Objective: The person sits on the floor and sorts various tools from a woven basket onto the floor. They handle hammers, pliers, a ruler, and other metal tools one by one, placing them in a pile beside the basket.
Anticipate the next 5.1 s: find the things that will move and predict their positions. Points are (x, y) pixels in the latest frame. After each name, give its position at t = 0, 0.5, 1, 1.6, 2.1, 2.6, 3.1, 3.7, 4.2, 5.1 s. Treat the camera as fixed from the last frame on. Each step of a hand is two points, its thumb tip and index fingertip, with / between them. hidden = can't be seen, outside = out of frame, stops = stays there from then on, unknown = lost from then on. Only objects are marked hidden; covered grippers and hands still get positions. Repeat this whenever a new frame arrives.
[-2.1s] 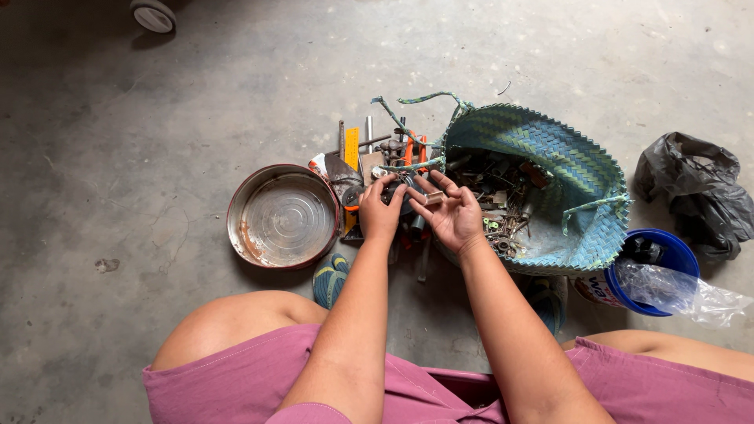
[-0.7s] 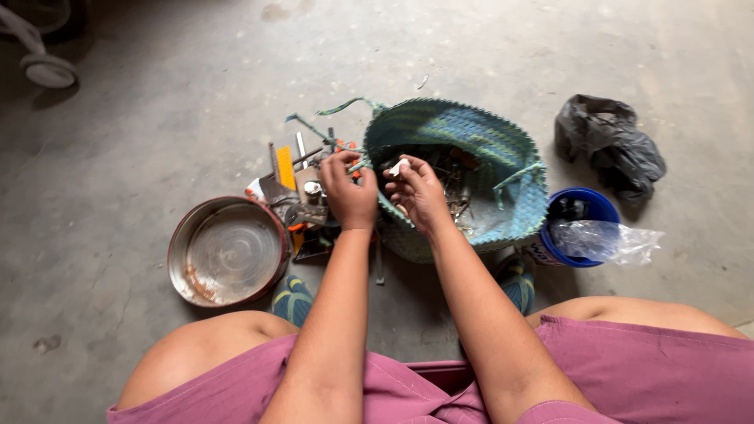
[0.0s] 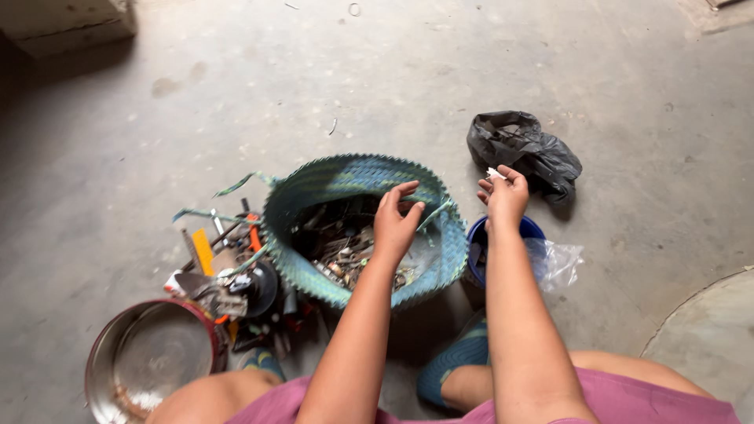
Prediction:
small white plastic piece: (495, 175) (514, 151) hidden hidden hidden hidden hidden hidden hidden hidden
gray-black plastic bag: (500, 137) (500, 137) (459, 179) (466, 197) stops
orange utility knife: hidden hidden hidden hidden hidden hidden hidden (329, 236) (300, 221) (206, 240)
gray PVC elbow fitting: hidden hidden hidden (366, 297) hidden hidden hidden (369, 244) (336, 228) (260, 259)
dark flat metal tool: hidden hidden hidden hidden hidden hidden hidden hidden (311, 214) (244, 235)
left hand: (422, 203)/(416, 182) (419, 196)/(416, 179) (388, 196)/(385, 183) (344, 272)/(340, 267) (343, 291)/(348, 277) (339, 305)/(339, 288) (333, 285)/(333, 280) (331, 259)/(317, 223) (312, 240)/(313, 226) (196, 240)/(221, 234)
right hand: (495, 177)/(500, 169) (492, 179)/(509, 152) (453, 210)/(455, 207) (376, 227)/(375, 226) (367, 291)/(364, 284) (331, 292)/(339, 273) (355, 261)/(345, 253) (343, 229)/(340, 230) (314, 189)/(318, 206) (240, 227)/(230, 222)

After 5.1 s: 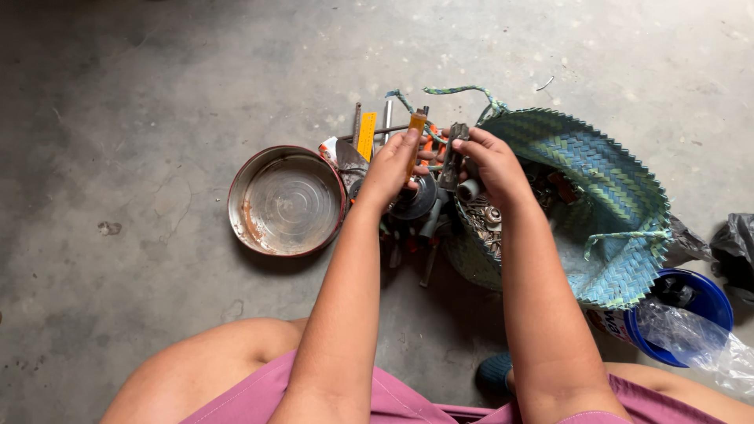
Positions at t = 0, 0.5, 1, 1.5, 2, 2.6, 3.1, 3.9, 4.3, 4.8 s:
orange utility knife: (413, 139) (370, 162) (347, 181) (362, 183) (352, 179) (357, 163) (316, 187) (295, 226) (281, 206) (281, 206)
gray PVC elbow fitting: (470, 185) (436, 194) (407, 201) (381, 208) (379, 183) (392, 169) (350, 175) (317, 210) (302, 185) (302, 185)
dark flat metal tool: (454, 154) (420, 164) (391, 194) (376, 178) (365, 171) (373, 157) (325, 174) (321, 204) (319, 218) (319, 218)
left hand: (411, 135)/(423, 141) (377, 165)/(370, 173) (356, 186)/(349, 185) (365, 171)/(374, 168) (373, 184)/(366, 169) (389, 168)/(372, 156) (339, 171)/(327, 177) (319, 216)/(318, 220) (346, 144)/(324, 132) (503, 253)/(515, 225)
right hand: (458, 145)/(447, 135) (415, 170)/(427, 161) (389, 179)/(394, 177) (385, 181)/(381, 159) (393, 188)/(377, 150) (423, 159)/(426, 144) (407, 191)/(414, 171) (382, 188)/(378, 177) (491, 124)/(490, 114) (535, 225)/(540, 220)

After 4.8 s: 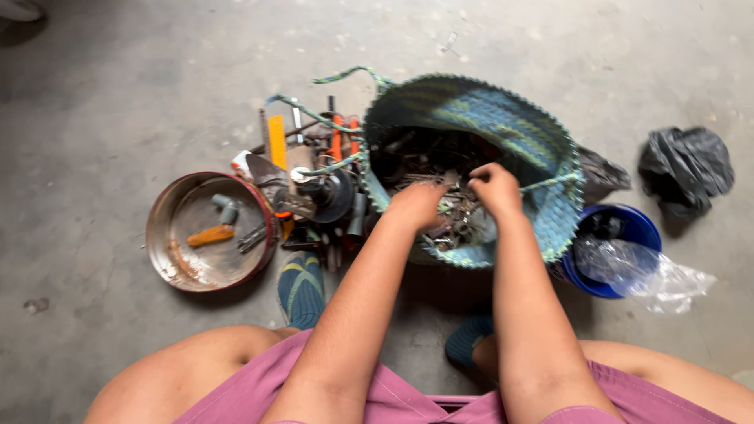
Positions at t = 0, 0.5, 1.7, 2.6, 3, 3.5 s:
round metal ring fitting: hidden (422, 191) (451, 146) (472, 97) stops
left hand: (441, 222)/(447, 190) (425, 240)/(420, 232) (424, 242)/(415, 234) (424, 251)/(414, 237) (423, 261)/(413, 242) (430, 266)/(415, 255)
right hand: (472, 181)/(476, 174) (457, 212)/(467, 203) (468, 141)/(458, 139) (472, 207)/(484, 194) (476, 185)/(486, 185) (473, 188)/(483, 187)

